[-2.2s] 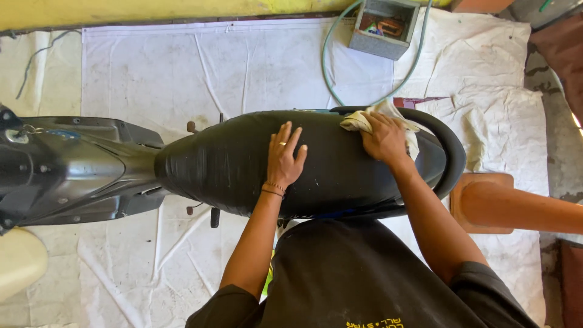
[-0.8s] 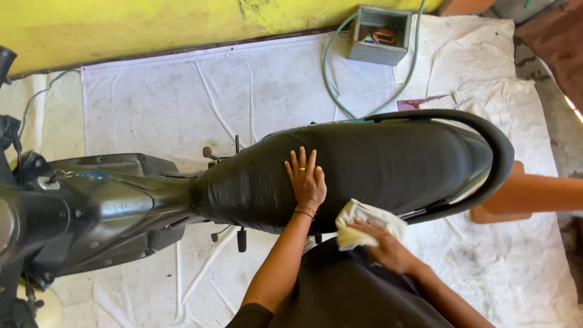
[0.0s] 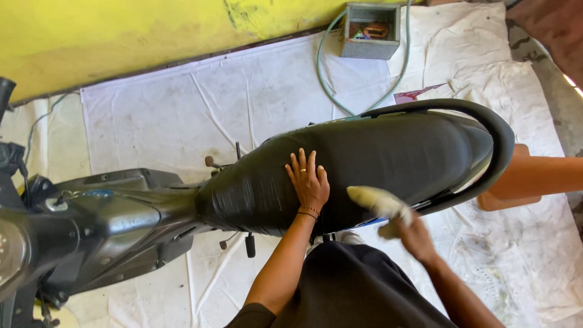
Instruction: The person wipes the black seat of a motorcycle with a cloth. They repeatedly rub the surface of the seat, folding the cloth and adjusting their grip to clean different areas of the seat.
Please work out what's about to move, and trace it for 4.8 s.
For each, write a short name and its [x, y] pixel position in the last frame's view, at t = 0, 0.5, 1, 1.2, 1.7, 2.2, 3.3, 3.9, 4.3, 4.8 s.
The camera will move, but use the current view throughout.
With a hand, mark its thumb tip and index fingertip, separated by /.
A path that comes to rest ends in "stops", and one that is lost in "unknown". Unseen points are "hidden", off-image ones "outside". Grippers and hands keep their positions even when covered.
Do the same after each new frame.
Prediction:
cream cleaning cloth: [380, 205] [365, 128] [326, 124] [308, 130] [308, 131] [318, 197] [270, 133] [269, 131] [268, 179] [292, 241]
left hand: [321, 171]/[315, 153] [325, 166]/[316, 149] [322, 168]/[315, 152] [296, 177]/[284, 164] [287, 182]/[272, 167] [270, 183]/[261, 166] [252, 184]/[241, 172] [241, 185]/[231, 177] stops
right hand: [388, 223]/[387, 222] [346, 143]/[340, 124] [321, 136]/[316, 122] [312, 134]/[308, 126] [304, 150]/[292, 137] [322, 229]/[309, 209] [270, 143]/[278, 144] [261, 124]/[283, 126] [276, 209]/[261, 190] [308, 249]/[291, 230]

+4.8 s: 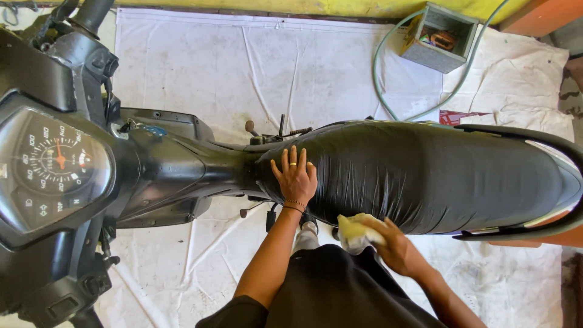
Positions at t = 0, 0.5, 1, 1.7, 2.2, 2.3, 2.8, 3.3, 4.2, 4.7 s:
cream cleaning cloth: [359, 232] [342, 205] [350, 234] [313, 140] [298, 141] [297, 139] [289, 160] [275, 166] [335, 224] [353, 204]
left hand: [310, 163]/[304, 149] [323, 180]/[312, 160] [322, 181]/[311, 162] [279, 166]/[269, 154] [258, 168]/[256, 161] [257, 168]/[256, 161] [226, 180]/[242, 174] [219, 182]/[247, 173] [271, 172]/[262, 157] [331, 174]/[328, 154]
right hand: [374, 245]/[361, 221] [338, 233]/[323, 216] [347, 250]/[336, 241] [291, 151]/[299, 147] [276, 151]/[281, 143] [277, 150]/[286, 145] [275, 179]/[270, 160] [261, 200]/[253, 186] [323, 250]/[322, 240] [352, 229]/[349, 208]

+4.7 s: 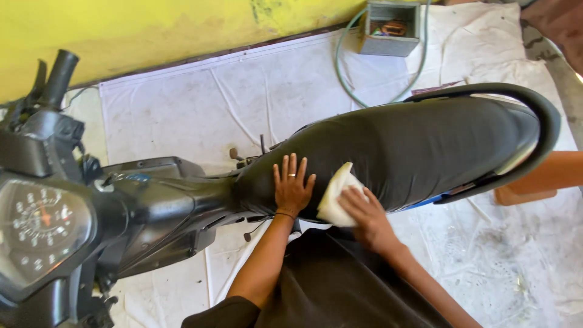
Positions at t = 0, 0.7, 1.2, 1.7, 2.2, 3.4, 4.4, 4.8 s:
cream cleaning cloth: [342, 196] [427, 215] [405, 198] [469, 204] [403, 214] [568, 108] [511, 97] [504, 108]
left hand: [316, 175]/[306, 158] [359, 160]/[347, 142] [357, 160]/[350, 144] [357, 159]/[349, 142] [362, 160]/[351, 144] [481, 145]/[463, 128] [496, 144]/[475, 125] [461, 141]/[449, 126]
right hand: [347, 220]/[339, 201] [441, 215]/[431, 219] [404, 224]/[385, 208] [471, 211]/[480, 204] [403, 229]/[400, 213] [554, 136]/[554, 118] [495, 111]/[487, 99] [492, 131]/[482, 105]

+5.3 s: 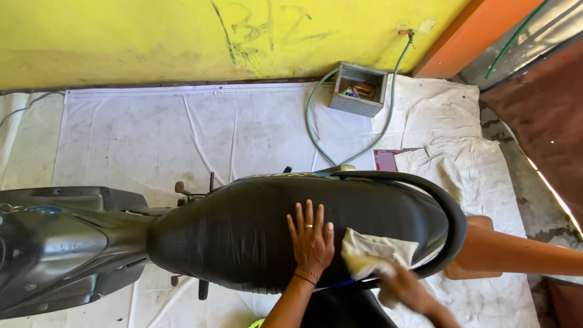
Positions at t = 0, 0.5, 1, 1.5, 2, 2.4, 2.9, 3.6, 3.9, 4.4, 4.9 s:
cream cleaning cloth: [377, 254] [358, 189] [328, 168] [291, 153] [317, 187] [292, 170] [252, 176] [208, 194] [198, 210] [174, 184] [189, 205]
left hand: [331, 225]/[321, 206] [319, 215]/[310, 201] [304, 206]/[291, 195] [298, 202]/[287, 191] [279, 209]/[271, 196] [220, 232]/[205, 223] [206, 233]/[194, 222] [177, 237]/[164, 225] [164, 248]/[160, 245] stops
right hand: [382, 275]/[368, 261] [333, 194]/[333, 180] [320, 179]/[316, 163] [289, 161]/[287, 158] [322, 223]/[300, 210] [283, 170]/[289, 165] [224, 167]/[235, 168] [193, 194]/[209, 190] [183, 228]/[176, 214] [171, 195]/[180, 191] [177, 207]/[184, 204]

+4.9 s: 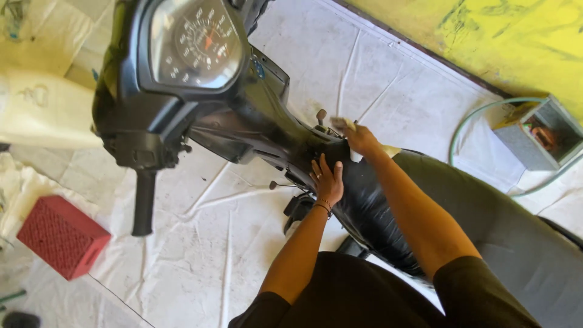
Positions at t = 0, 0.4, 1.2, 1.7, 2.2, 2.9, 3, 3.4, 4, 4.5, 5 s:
cream cleaning cloth: [353, 137] [344, 143] [333, 200] [380, 228] [382, 188] [400, 226] [407, 222] [422, 242] [384, 191] [373, 243] [485, 307]
left hand: [338, 161]/[323, 154] [284, 160]/[304, 161] [327, 142]/[326, 137] [345, 143]/[355, 140] [349, 147]/[355, 137] [395, 227]/[392, 220] [399, 226]/[394, 218] [398, 276]/[410, 269] [362, 172]/[374, 159] [366, 170]/[376, 157] [385, 176]/[388, 157]
right hand: [345, 132]/[347, 132] [328, 165]/[329, 157] [340, 222]/[343, 219] [385, 227]/[389, 207] [365, 215]/[361, 194] [414, 221]/[413, 222] [424, 225]/[430, 218] [435, 264]/[413, 250] [360, 214]/[372, 186] [379, 260]/[377, 257] [469, 297]/[466, 302]

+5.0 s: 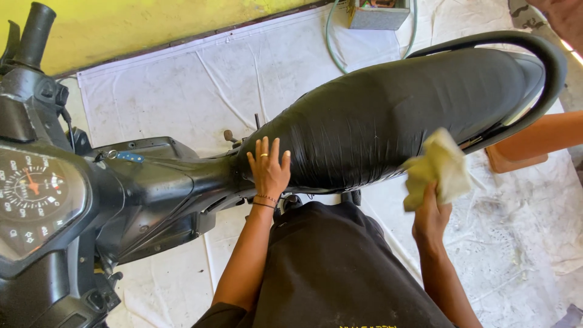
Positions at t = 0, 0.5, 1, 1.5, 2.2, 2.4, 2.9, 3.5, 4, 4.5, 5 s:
cream cleaning cloth: [437, 170] [336, 177] [428, 191] [354, 167] [385, 184] [443, 165] [480, 125] [380, 164] [401, 100] [366, 149] [345, 113]
left hand: [289, 153]/[278, 138] [299, 148]/[297, 133] [302, 147]/[299, 130] [300, 149]/[296, 131] [302, 147]/[299, 131] [299, 146]/[296, 132] [300, 146]/[298, 134] [303, 145]/[301, 131] [303, 147]/[300, 133] [299, 146]/[299, 133] [310, 151]/[299, 138]
right hand: [420, 175]/[427, 178] [338, 201]/[330, 180] [444, 202]/[447, 199] [333, 193]/[333, 171] [408, 191]/[406, 190] [459, 174]/[459, 174] [456, 147]/[468, 135] [401, 164]/[396, 163] [377, 130]/[378, 101] [383, 144]/[383, 149] [347, 142]/[334, 119]

